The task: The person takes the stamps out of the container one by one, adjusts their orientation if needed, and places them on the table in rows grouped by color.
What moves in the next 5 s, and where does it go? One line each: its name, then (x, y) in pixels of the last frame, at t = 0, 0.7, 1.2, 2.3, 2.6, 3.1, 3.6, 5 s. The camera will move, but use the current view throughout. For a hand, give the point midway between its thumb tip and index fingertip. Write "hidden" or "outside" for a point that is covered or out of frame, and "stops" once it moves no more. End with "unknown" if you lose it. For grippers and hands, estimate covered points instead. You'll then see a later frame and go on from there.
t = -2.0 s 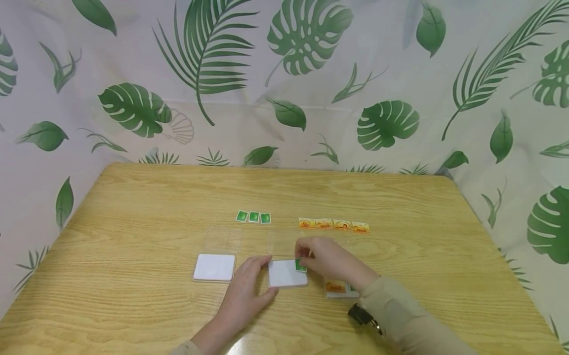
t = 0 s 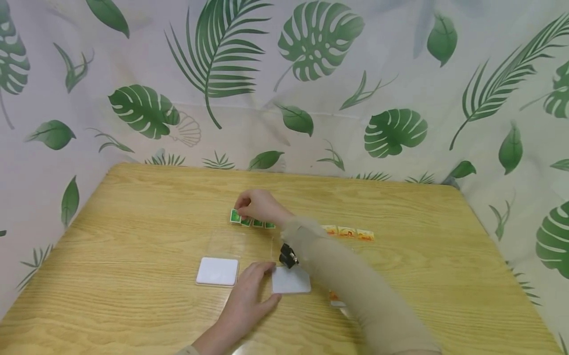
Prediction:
left hand: (287, 270) (287, 271) (288, 271) (287, 271) (288, 271) (288, 271) (288, 271) (343, 279)
right hand: (250, 210) (249, 211) (250, 211) (252, 209) (259, 214) (277, 223) (309, 236) (347, 276)

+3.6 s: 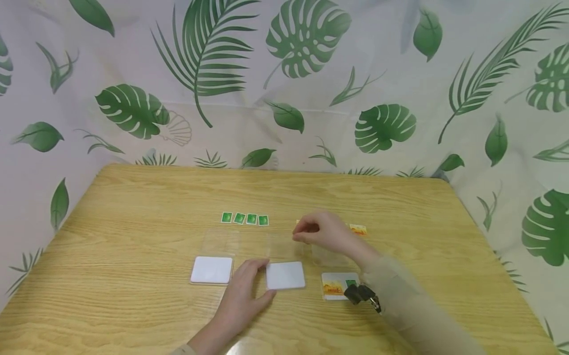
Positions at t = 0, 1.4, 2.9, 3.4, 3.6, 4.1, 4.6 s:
yellow-orange stamp: (333, 288) (333, 288) (334, 286) (335, 282) (337, 280) (360, 254) (376, 236)
left hand: (281, 267) (336, 274) stops
right hand: (302, 232) (340, 270) (340, 276) (340, 274) (341, 270) (363, 244) (378, 228)

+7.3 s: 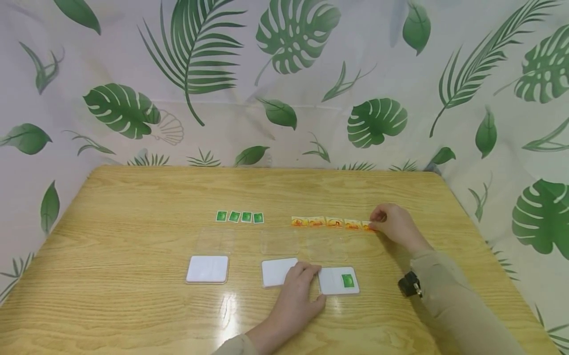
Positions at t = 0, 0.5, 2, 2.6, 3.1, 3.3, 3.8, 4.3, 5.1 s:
green stamp: (348, 281) (348, 281) (347, 280) (348, 275) (348, 270) (348, 270) (347, 270) (338, 258) (298, 221)
right hand: (372, 219) (372, 218) (349, 267) (349, 265) (349, 262) (349, 261) (348, 259) (340, 246) (303, 214)

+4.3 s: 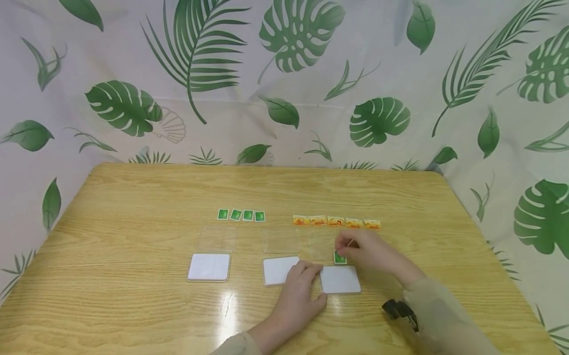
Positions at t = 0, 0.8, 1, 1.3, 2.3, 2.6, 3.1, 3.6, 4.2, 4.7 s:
green stamp: (340, 257) (299, 220) (288, 215) (278, 213) (271, 216) stops
right hand: (342, 245) (304, 213) (295, 208) (285, 206) (278, 210) (278, 210) (279, 210) (296, 210) (352, 226) (379, 229)

